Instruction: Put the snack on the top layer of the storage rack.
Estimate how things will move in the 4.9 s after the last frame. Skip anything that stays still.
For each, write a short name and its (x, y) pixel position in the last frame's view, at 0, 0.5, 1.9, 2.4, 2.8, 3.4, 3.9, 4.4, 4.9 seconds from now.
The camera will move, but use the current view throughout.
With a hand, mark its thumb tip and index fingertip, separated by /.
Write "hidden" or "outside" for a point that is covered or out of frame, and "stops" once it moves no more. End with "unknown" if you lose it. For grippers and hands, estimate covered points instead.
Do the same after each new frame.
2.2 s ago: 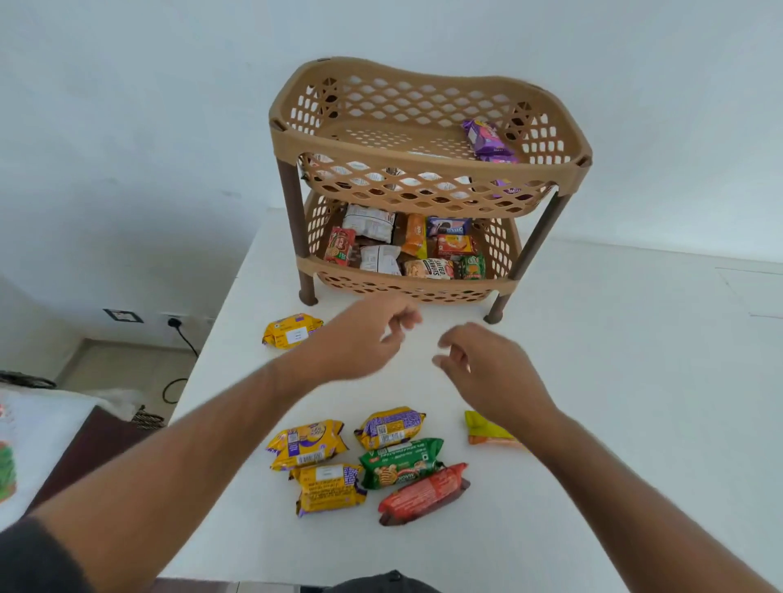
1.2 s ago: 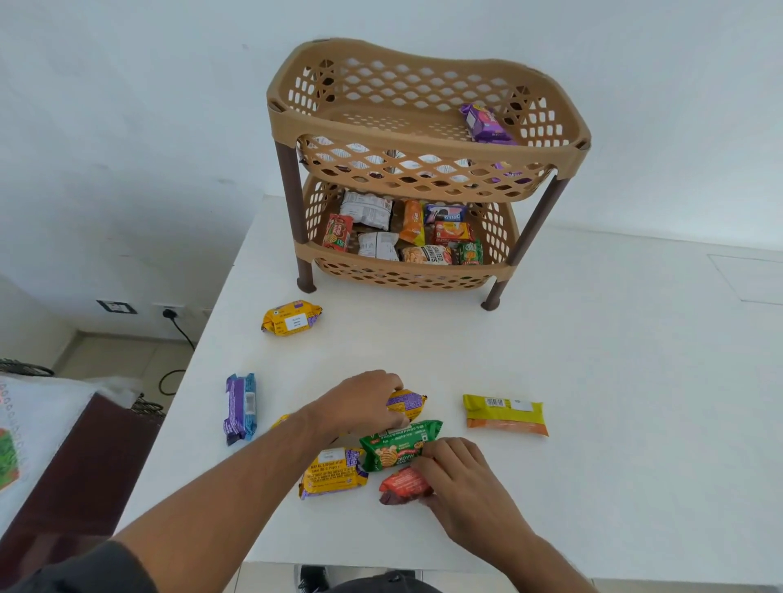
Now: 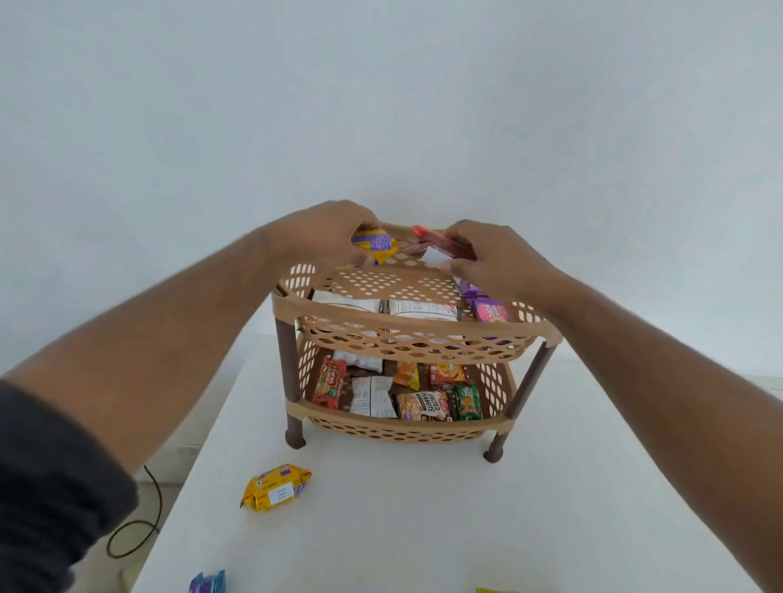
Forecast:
yellow and purple biscuit packet: (371, 245) (356, 275) hidden (354, 285) stops
red snack packet: (438, 247) (421, 281) (423, 294) stops
green biscuit packet: outside outside outside outside outside outside (440, 322) (389, 214) (369, 240)
lime and orange snack packet: outside outside outside outside outside outside (560, 391) (455, 227) (414, 230)
left hand: (375, 266)/(377, 240) (354, 288)/(362, 261) (408, 337)/(404, 314) (421, 568)/(424, 550) outside outside/(451, 589) (450, 362)/(449, 300) (390, 234)/(396, 195) (366, 249)/(372, 225)
right hand: (442, 265)/(445, 252) (422, 289)/(426, 282) (453, 295)/(451, 281) (492, 562)/(484, 498) outside/(506, 559) outside/(506, 583) (577, 416)/(545, 383) (464, 243)/(455, 223) (420, 248)/(421, 237)

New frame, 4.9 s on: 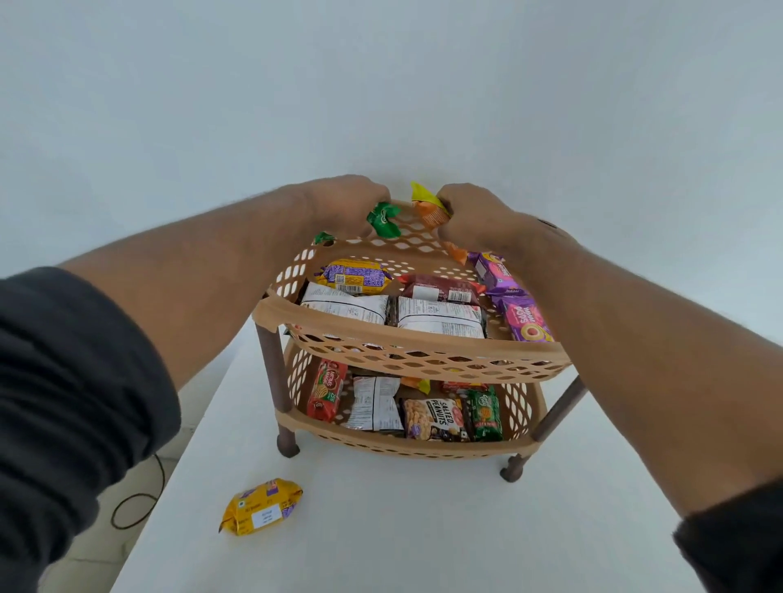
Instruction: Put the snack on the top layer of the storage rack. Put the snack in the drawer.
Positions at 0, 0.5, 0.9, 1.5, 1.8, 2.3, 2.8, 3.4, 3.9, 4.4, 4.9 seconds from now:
green biscuit packet: (377, 221) (382, 250) (384, 252) (361, 266) (361, 266) (361, 266) (361, 266) (361, 266) (361, 266) hidden hidden
lime and orange snack packet: (433, 212) (424, 253) (422, 260) (437, 267) (437, 267) (437, 267) (437, 267) (437, 267) (437, 267) hidden hidden
left hand: (373, 232)/(381, 201) (374, 256)/(373, 241) (375, 258)/(371, 239) (360, 219)/(356, 208) (361, 238)/(353, 216) (360, 455)/(371, 421) outside outside outside outside outside
right hand: (439, 233)/(441, 219) (441, 260)/(440, 255) (434, 264)/(444, 254) (447, 249)/(464, 264) (456, 297)/(462, 263) (443, 481)/(454, 433) outside outside outside outside outside

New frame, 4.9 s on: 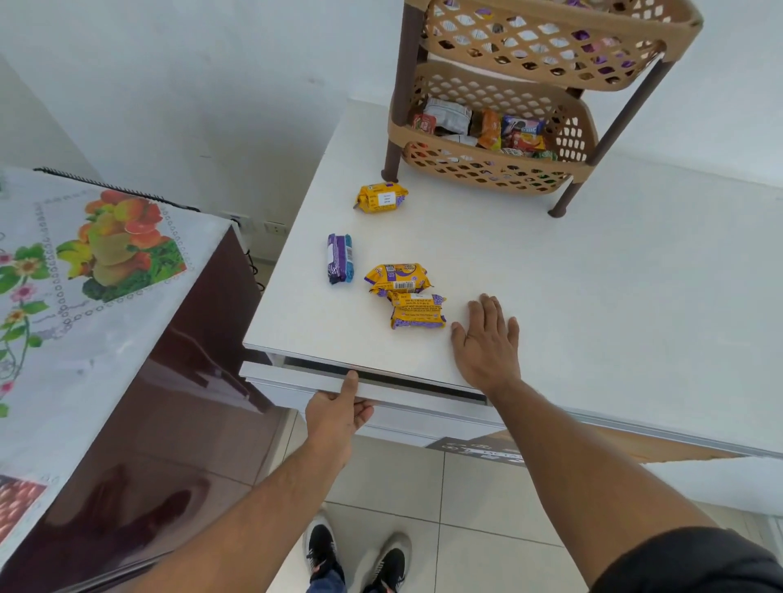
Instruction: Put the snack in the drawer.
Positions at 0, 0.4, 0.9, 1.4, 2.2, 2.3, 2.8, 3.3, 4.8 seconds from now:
yellow and purple biscuit packet: (398, 278) (398, 278) (398, 278) (398, 278) (391, 312) (381, 339) (349, 456) (342, 468) (328, 466)
yellow and purple biscuit packet: (417, 311) (417, 311) (417, 311) (417, 311) (406, 355) (405, 383) (406, 473) (402, 481) (414, 485)
white drawer: (369, 396) (375, 432) (371, 470) stops
left hand: (354, 372)/(351, 391) (339, 454)/(341, 465) (323, 525)/(331, 560) (392, 297)/(389, 294) (398, 327)/(386, 291) (389, 352)/(378, 311) (345, 472)/(350, 432) (326, 474)/(339, 442) (363, 250)/(324, 243)
right hand: (461, 325)/(476, 305) (461, 322)/(478, 298) (463, 322)/(480, 298) (444, 318)/(461, 291) (405, 379)/(409, 340) (404, 406)/(407, 365) (406, 491)/(409, 457) (405, 494)/(409, 457) (387, 220)/(385, 178)

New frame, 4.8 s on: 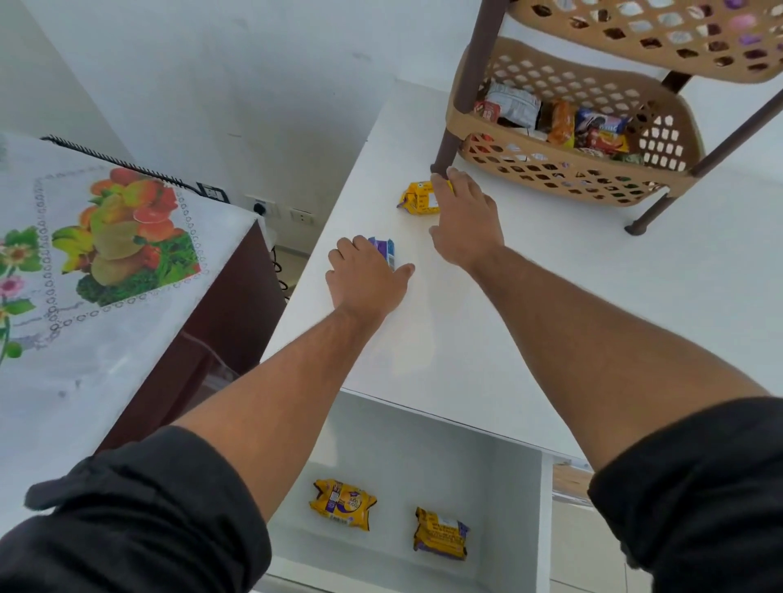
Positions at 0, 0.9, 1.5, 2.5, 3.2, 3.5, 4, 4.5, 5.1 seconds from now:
yellow and purple biscuit packet: (422, 198) (424, 302) (440, 484) (428, 474) (445, 513) (445, 513) (445, 513) (445, 513) hidden
purple and blue snack packet: (382, 253) (384, 315) (393, 476) (387, 464) (375, 471) (375, 471) (375, 471) (375, 471) hidden
white drawer: (404, 507) (404, 507) (404, 507) (404, 507) (404, 507) (404, 507) (397, 514) (405, 477) (408, 425)
left hand: (408, 261)/(361, 248) (388, 332)/(369, 311) (389, 497)/(391, 465) (364, 468)/(379, 441) (410, 524)/(413, 521) outside outside (406, 508)/(414, 512) (403, 385)/(424, 402)
right hand: (438, 225)/(441, 175) (435, 317)/(435, 288) (452, 510)/(456, 477) (444, 491)/(438, 457) (465, 441)/(463, 427) (507, 359)/(510, 341) (518, 334)/(542, 308) stops

